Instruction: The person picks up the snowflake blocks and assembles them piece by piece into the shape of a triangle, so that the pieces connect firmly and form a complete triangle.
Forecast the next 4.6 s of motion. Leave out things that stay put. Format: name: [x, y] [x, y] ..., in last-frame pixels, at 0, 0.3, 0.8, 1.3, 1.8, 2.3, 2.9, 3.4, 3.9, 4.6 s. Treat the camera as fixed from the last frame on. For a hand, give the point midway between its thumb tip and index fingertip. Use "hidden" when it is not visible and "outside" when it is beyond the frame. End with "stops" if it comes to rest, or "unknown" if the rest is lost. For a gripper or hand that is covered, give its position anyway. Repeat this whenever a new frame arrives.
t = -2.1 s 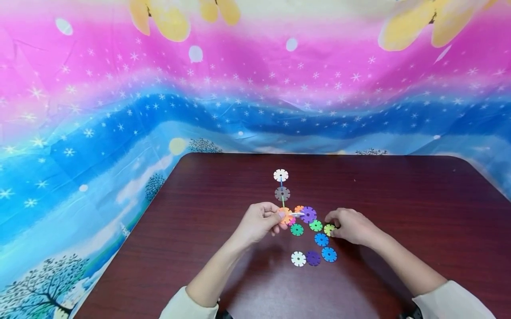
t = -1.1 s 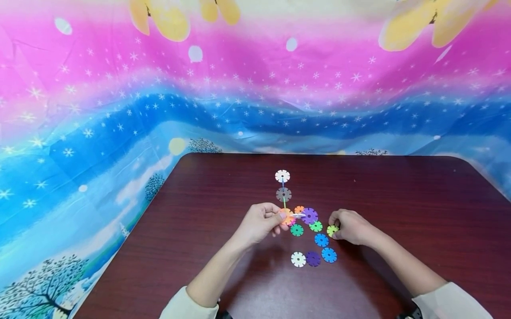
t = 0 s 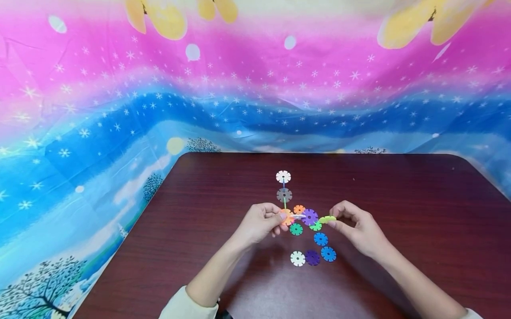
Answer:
multicolored snowflake block assembly: [289, 207] [290, 209] [290, 211] [290, 211] [293, 222] [290, 226] stops
yellow-green snowflake block: [327, 219] [326, 219] [325, 221] [322, 219] [313, 225] [309, 226] [303, 225] stops
light blue snowflake block: [328, 253] [328, 253] [328, 253] [328, 253] [328, 253] [328, 253] [328, 253] [331, 254] [330, 254] [322, 228]
left hand: [290, 219] [290, 220] [291, 224] [289, 219] [311, 226] [307, 231] [303, 229] stops
right hand: [334, 221] [332, 222] [331, 226] [329, 224] [319, 229] [320, 228] [326, 259] [333, 257] [334, 251] [328, 229]

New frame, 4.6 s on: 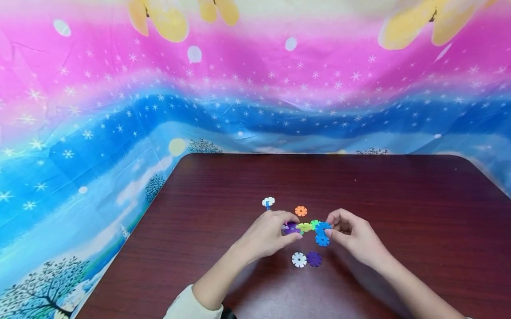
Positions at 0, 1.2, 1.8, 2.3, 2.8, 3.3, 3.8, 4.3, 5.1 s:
multicolored snowflake block assembly: [289, 228] [291, 229] [291, 225] [291, 225] [284, 218] [278, 216] stops
yellow-green snowflake block: [305, 227] [306, 226] [306, 222] [305, 222] [295, 212] [287, 211] [289, 210] stops
light blue snowflake block: [323, 229] [318, 224] [313, 221] [311, 221] [306, 213] [299, 211] [301, 211] stops
darker blue snowflake block: [323, 240] [323, 240] [323, 240] [323, 240] [323, 240] [323, 240] [322, 240] [325, 241] [324, 225]
left hand: [304, 231] [308, 230] [308, 223] [307, 225] [299, 217] [294, 215] [294, 216] stops
right hand: [329, 230] [323, 226] [319, 224] [318, 223] [321, 216] [324, 237] [327, 243] [331, 242] [331, 228]

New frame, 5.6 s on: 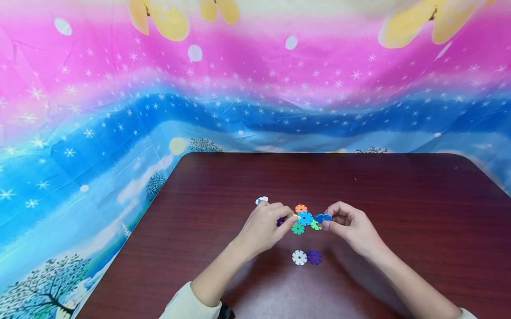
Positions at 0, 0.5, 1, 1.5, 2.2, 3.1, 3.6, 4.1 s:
darker blue snowflake block: [323, 217] [322, 219] [319, 223] [317, 221] [309, 216] stops
right hand: [328, 223] [324, 223] [320, 227] [319, 226] [317, 230] [320, 224] [323, 222] [326, 217]

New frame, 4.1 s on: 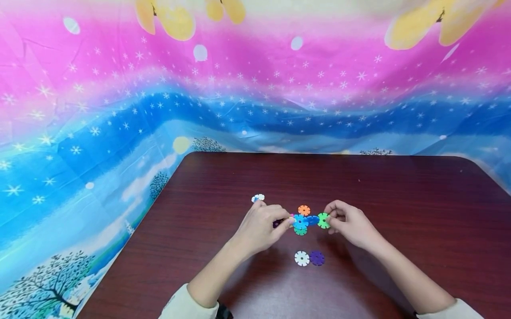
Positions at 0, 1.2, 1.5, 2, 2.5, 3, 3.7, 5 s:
multicolored snowflake block assembly: [281, 222] [282, 223] [283, 223] [285, 223] [287, 218] [295, 228] [292, 218] [285, 193]
yellow-green snowflake block: hidden hidden hidden hidden [298, 215] [309, 224] [305, 213] [296, 184]
light blue snowflake block: [300, 222] [302, 223] [302, 222] [302, 221] [311, 215] [320, 220] [315, 208] [308, 173]
darker blue snowflake block: [312, 221] [314, 222] [314, 221] [314, 219] [322, 213] [331, 218] [323, 206] [313, 169]
light green snowflake block: [323, 220] [326, 222] [326, 220] [324, 219] [334, 213] [342, 216] [330, 202] [316, 165]
left hand: [296, 224] [297, 224] [298, 224] [299, 223] [281, 196] [261, 198] [259, 192] [260, 193]
right hand: [330, 218] [331, 220] [329, 219] [327, 217] [337, 210] [344, 211] [346, 209] [320, 260]

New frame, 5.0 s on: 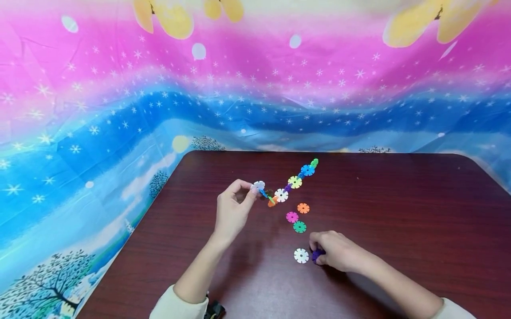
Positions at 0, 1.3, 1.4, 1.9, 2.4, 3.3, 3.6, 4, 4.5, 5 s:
multicolored snowflake block assembly: [284, 191] [295, 218] stops
yellow-green snowflake block: [295, 182] hidden hidden hidden hidden [307, 215] [304, 214] [303, 213] [304, 214] [304, 217]
light blue snowflake block: [307, 171] hidden hidden hidden hidden [321, 211] stops
darker blue snowflake block: [311, 167] hidden hidden hidden hidden [328, 210] [325, 208] [324, 208] [324, 208] hidden
light green snowflake block: [315, 163] hidden hidden hidden hidden [332, 208] [329, 207] [328, 206] [328, 206] [330, 211]
purple snowflake block: [318, 255] [305, 209] [305, 209] [304, 211] [303, 210] [293, 199] [291, 199] [289, 198] [290, 198] [292, 202]
white snowflake block: [301, 255] [301, 255] [301, 255] [301, 255] [301, 255] [301, 255] [301, 256] [302, 256] [307, 258] [309, 231]
left hand: [259, 191] [289, 214] [290, 215] [293, 218] [294, 217] [284, 206] stops
right hand: [319, 257] [310, 208] [310, 208] [309, 211] [307, 209] [303, 255] [303, 258] [304, 259] [308, 255] [315, 231]

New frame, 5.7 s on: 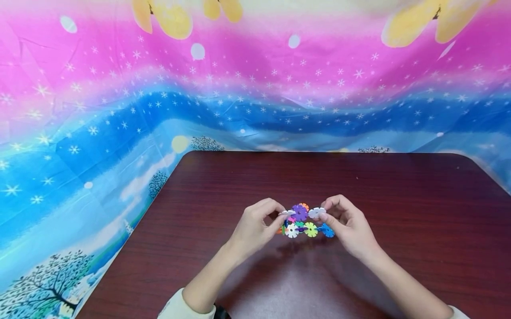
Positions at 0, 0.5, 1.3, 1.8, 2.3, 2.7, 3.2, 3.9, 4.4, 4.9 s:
multicolored snowflake block assembly: [299, 226] [302, 228] [295, 224] [268, 202] [250, 195] [250, 196] [254, 198] [271, 209] [279, 214] [279, 215]
yellow-green snowflake block: [311, 229] [313, 232] [305, 228] [275, 203] [258, 194] [259, 197] [263, 198] [280, 210] [288, 216] [287, 218]
light blue snowflake block: [328, 230] [329, 234] [322, 229] [290, 197] [272, 188] [272, 191] [275, 192] [295, 208] [304, 214] [303, 219]
darker blue snowflake block: hidden hidden hidden [294, 195] [276, 186] [276, 189] [281, 190] hidden hidden hidden
light green snowflake block: hidden hidden hidden [298, 193] [279, 184] [280, 186] [284, 188] hidden hidden hidden
purple snowflake block: [299, 213] [301, 215] [294, 211] [263, 192] [241, 183] [242, 184] [246, 185] [265, 197] [276, 204] [276, 206]
white snowflake block: [317, 213] [315, 214] [307, 209] [274, 186] [251, 177] [251, 178] [255, 180] [276, 194] [288, 201] [287, 203]
dark green snowflake block: [300, 226] [300, 226] [300, 226] [300, 226] [300, 226] [299, 227] [302, 221] [306, 201] [304, 198] [299, 202]
left hand: [290, 218] [292, 220] [285, 216] [256, 200] [235, 192] [235, 193] [238, 194] [257, 204] [267, 211] [269, 212]
right hand: [324, 214] [322, 216] [317, 214] [306, 224] [302, 229] [304, 229] [310, 219] [316, 200] [312, 198] [306, 203]

